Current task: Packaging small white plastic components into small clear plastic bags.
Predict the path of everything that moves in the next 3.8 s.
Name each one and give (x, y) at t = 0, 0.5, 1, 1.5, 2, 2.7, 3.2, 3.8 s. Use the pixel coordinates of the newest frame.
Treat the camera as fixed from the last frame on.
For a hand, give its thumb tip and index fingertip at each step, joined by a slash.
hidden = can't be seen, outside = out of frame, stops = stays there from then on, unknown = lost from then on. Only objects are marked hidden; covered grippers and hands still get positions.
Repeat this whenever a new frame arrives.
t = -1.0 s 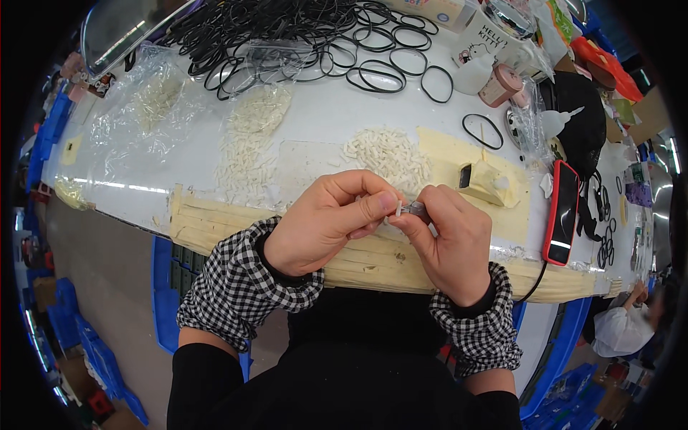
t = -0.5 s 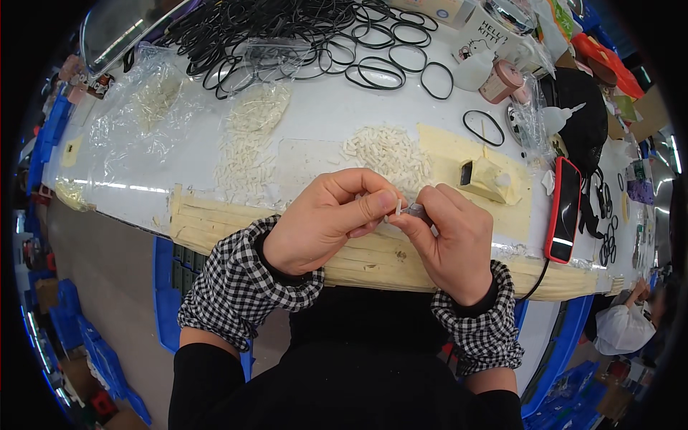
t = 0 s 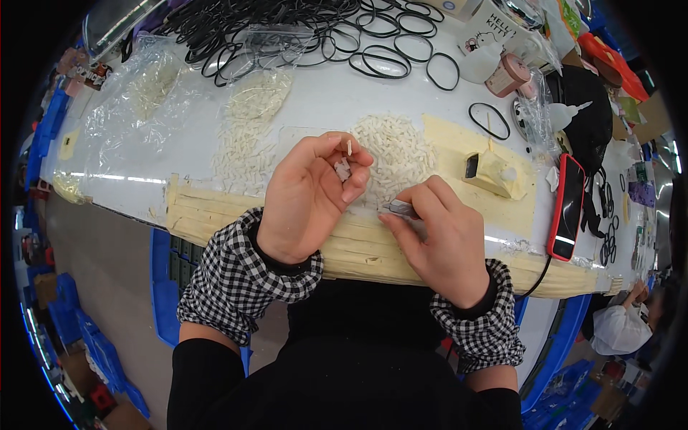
small metal trimming blade: (402, 207) (404, 201) (429, 204) (416, 203) (416, 204) (446, 202) (448, 192) (439, 189)
small white plastic component: (349, 147) (374, 172) (399, 197) (398, 203) (399, 203) hidden hidden hidden
left hand: (333, 138)/(348, 149) (362, 145)/(375, 158) (392, 183)/(399, 193) (391, 180)/(396, 206) (391, 182)/(398, 205) (276, 105)/(292, 110) (225, 92)/(243, 97) (336, 293)/(316, 301)
right hand: (393, 218)/(409, 209) (407, 209)/(413, 197) (399, 209)/(414, 198) (385, 216)/(421, 212) (386, 215)/(421, 213) (413, 203)/(444, 210) (420, 193)/(446, 203) (407, 194)/(439, 198)

